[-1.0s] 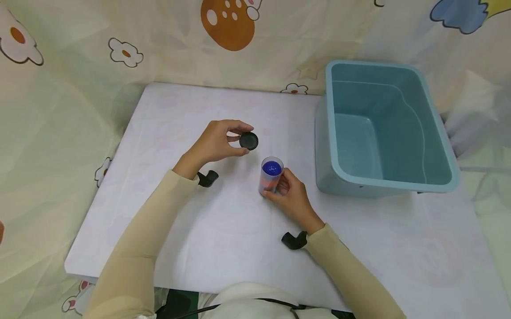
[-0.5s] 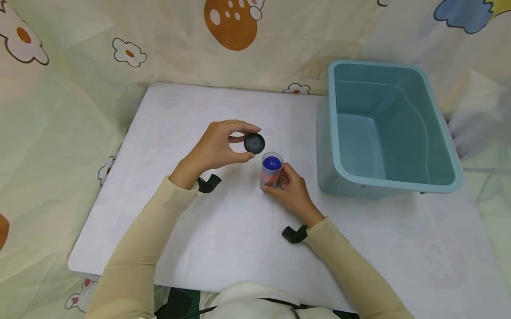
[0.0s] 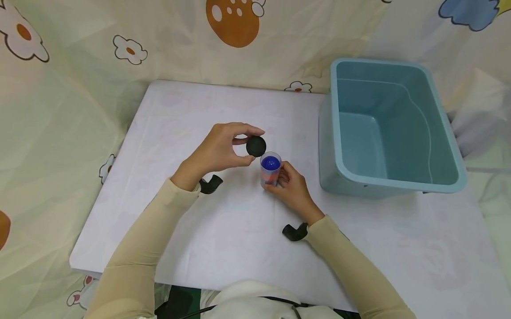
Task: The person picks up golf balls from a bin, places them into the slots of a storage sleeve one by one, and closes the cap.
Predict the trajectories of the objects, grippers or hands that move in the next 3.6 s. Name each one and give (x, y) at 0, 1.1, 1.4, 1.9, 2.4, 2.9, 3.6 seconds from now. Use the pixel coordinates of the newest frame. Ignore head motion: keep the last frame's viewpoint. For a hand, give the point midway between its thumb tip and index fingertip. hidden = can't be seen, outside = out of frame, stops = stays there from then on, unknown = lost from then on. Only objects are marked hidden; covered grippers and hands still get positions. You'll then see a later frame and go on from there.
black round cap: (255, 146) (271, 162) stops
left hand: (259, 146) (274, 158) (280, 163) (281, 170) (272, 161) (266, 173) (268, 173)
right hand: (270, 177) (270, 177) (270, 177) (270, 174) (278, 177) (284, 179) (284, 177)

